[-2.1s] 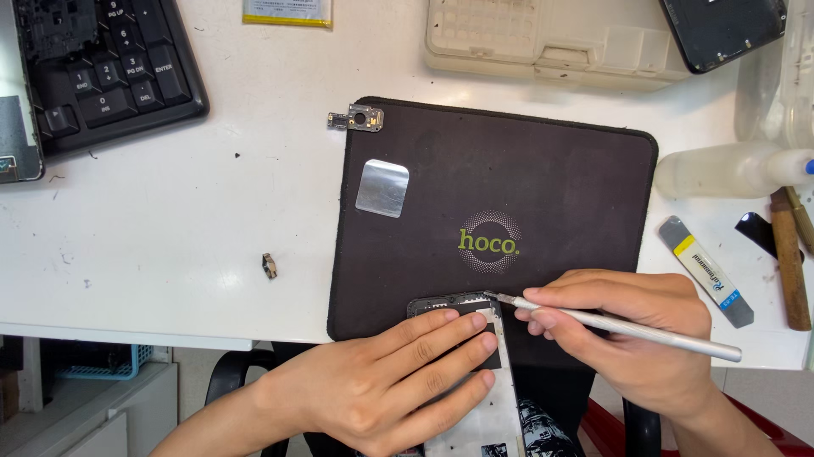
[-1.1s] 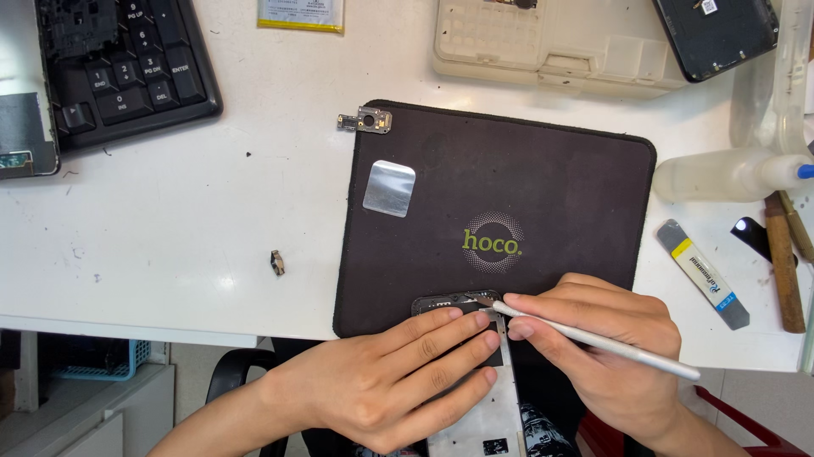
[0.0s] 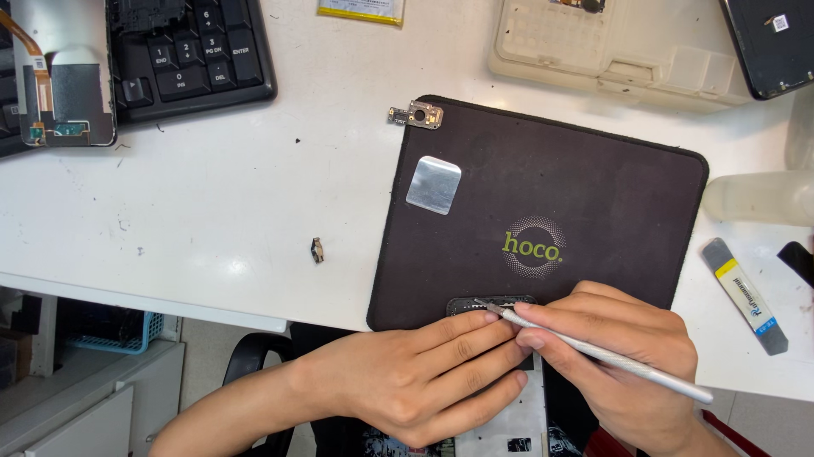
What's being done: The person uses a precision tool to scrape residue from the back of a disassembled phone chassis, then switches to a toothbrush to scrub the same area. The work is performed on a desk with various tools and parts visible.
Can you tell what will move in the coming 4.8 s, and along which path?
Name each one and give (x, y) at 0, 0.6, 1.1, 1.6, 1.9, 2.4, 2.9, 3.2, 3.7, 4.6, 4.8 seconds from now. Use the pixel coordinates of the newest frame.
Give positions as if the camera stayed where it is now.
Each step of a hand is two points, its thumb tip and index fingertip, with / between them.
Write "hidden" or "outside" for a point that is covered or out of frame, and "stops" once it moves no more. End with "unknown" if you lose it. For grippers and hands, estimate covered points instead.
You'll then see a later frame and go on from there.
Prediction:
silver precision knife: (591, 349) (589, 355) (591, 352) (557, 343) (571, 350) (648, 419) (570, 429) (618, 425) (678, 369) (659, 354) (654, 354)
phone chassis: (496, 396) (493, 396) (494, 395) (494, 394) (495, 397) (522, 420) (520, 363) (504, 335) (496, 330) stops
left hand: (490, 396)/(516, 368) (493, 396)/(516, 369) (488, 394)/(513, 366) (491, 394)/(517, 368) (492, 392)/(515, 370) (496, 435)/(539, 418) (458, 449)/(523, 358) (485, 385)/(529, 333) (484, 392)/(516, 335) (493, 364)/(512, 335) (491, 365)/(510, 336)
right hand: (528, 334)/(526, 298) (528, 328)/(527, 299) (526, 328)/(527, 295) (499, 331)/(495, 295) (511, 336)/(508, 303) (592, 436)/(579, 412) (547, 384)/(539, 381) (557, 417)/(554, 392) (626, 318)/(644, 298) (616, 314)/(625, 314) (611, 317)/(623, 313)

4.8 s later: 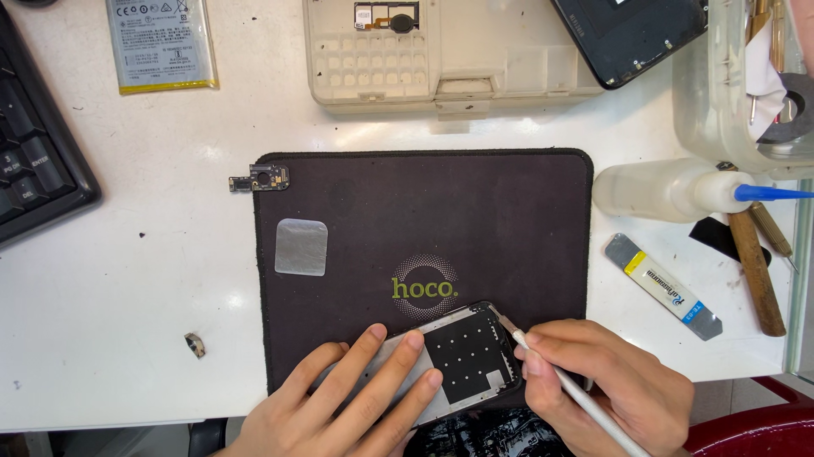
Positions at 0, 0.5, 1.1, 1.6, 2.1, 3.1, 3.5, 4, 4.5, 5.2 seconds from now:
left hand: (411, 413)/(428, 377) (412, 413)/(429, 379) (414, 414)/(427, 374) (414, 419)/(427, 372) (414, 421)/(427, 373) (411, 422)/(426, 372) (411, 426)/(426, 374) stops

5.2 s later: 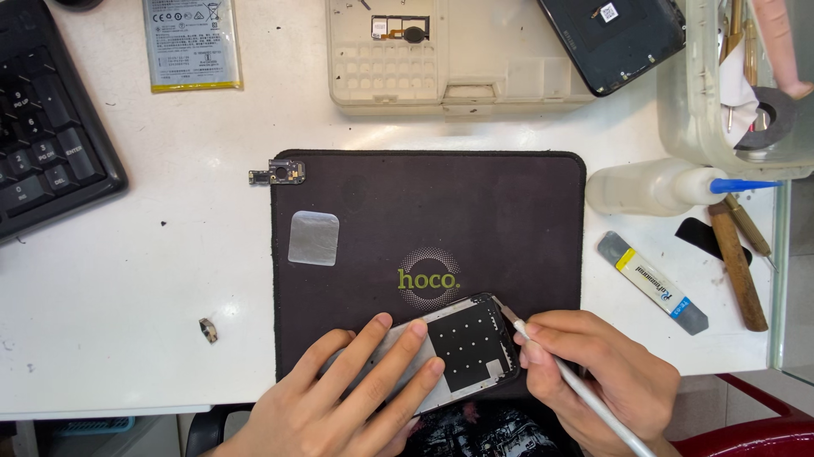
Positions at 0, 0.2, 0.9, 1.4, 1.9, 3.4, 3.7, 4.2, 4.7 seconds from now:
silver precision knife: (572, 380) (572, 380) (572, 381) (574, 382) (572, 379) (596, 366) (598, 360) (613, 354) (608, 356)
phone chassis: (418, 363) (418, 363) (419, 363) (420, 363) (420, 364) (414, 362) (410, 362) (408, 357) (405, 352)
left hand: (412, 423)/(431, 367) (412, 423)/(429, 365) (412, 423)/(431, 365) (412, 423)/(431, 365) (413, 422)/(432, 364) (411, 427)/(428, 365) (409, 427)/(426, 365) (404, 416)/(426, 360) (396, 399)/(425, 351)
right hand: (525, 334)/(533, 323) (524, 333)/(533, 323) (523, 334)/(532, 324) (523, 335)/(532, 325) (520, 335)/(529, 326) (540, 329)/(534, 320) (541, 329)/(532, 319) (550, 326)/(539, 309) (537, 331)/(540, 315)

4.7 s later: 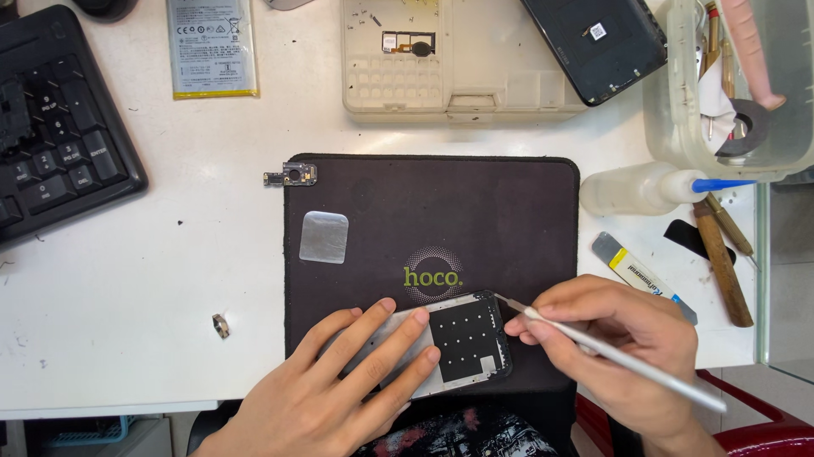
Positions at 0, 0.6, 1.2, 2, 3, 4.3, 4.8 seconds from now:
silver precision knife: (607, 350) (618, 352) (606, 344) (604, 339) (603, 337) (586, 361) (589, 352)
left hand: (400, 397)/(430, 349) (412, 406)/(428, 353) (413, 408)/(429, 350) (398, 393)/(427, 349) (400, 397)/(427, 350) (418, 412)/(433, 351) (418, 409)/(432, 352)
right hand: (538, 328)/(541, 312) (533, 327)/(532, 309) (524, 322)/(523, 307) (525, 322)/(522, 306) (524, 322)/(520, 307) (512, 320)/(515, 302) (516, 316)/(514, 295)

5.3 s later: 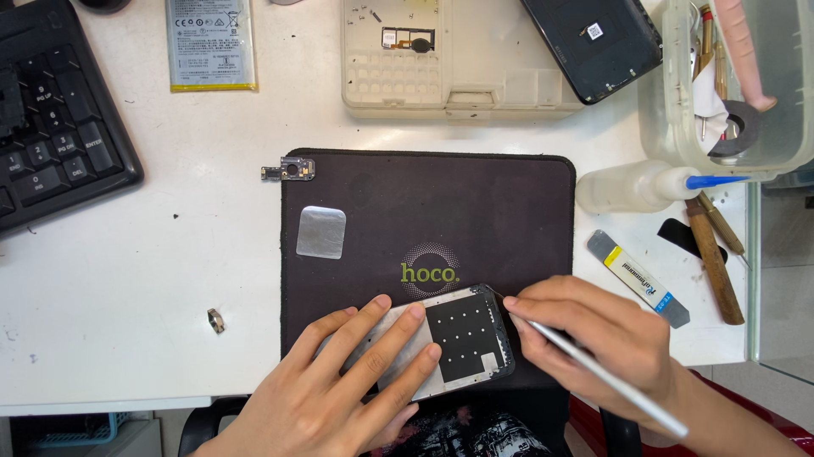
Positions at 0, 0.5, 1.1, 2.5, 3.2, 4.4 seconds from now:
silver precision knife: (586, 361) (549, 380) (535, 387) (538, 323) (606, 353) (609, 305)
left hand: (418, 416)/(430, 353) (415, 412)/(430, 352) (416, 408)/(431, 351) (414, 407)/(429, 346) (416, 408)/(430, 345) (415, 398)/(417, 334)
right hand: (513, 316)/(514, 297) (504, 327)/(509, 308) (503, 330)/(510, 312) (485, 302)/(489, 270) (538, 344)/(530, 279) (544, 287)/(538, 285)

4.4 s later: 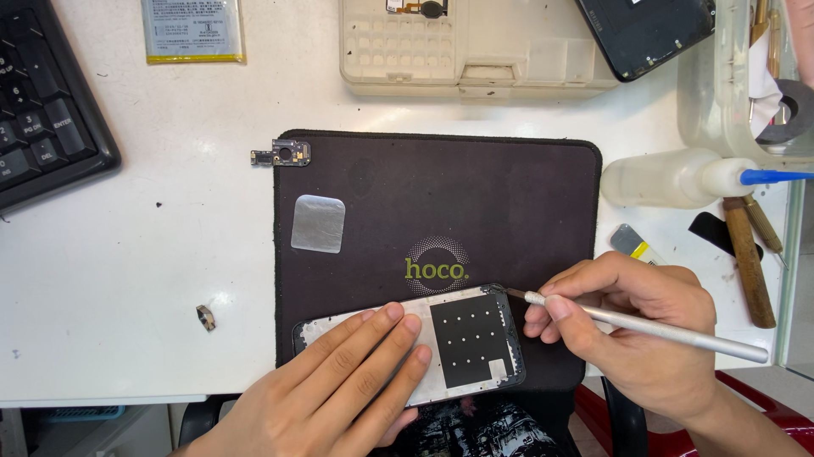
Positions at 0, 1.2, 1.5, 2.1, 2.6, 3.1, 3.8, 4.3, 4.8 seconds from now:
silver precision knife: (630, 321) (616, 318) (606, 324) (611, 330) (620, 332) (614, 333) (582, 347) (582, 347) (581, 355)
right hand: (556, 298)/(550, 295) (547, 297)/(539, 292) (542, 303)/(533, 295) (546, 301)/(539, 299) (555, 299)/(546, 305) (548, 300)/(540, 303) (516, 319)/(517, 303) stops

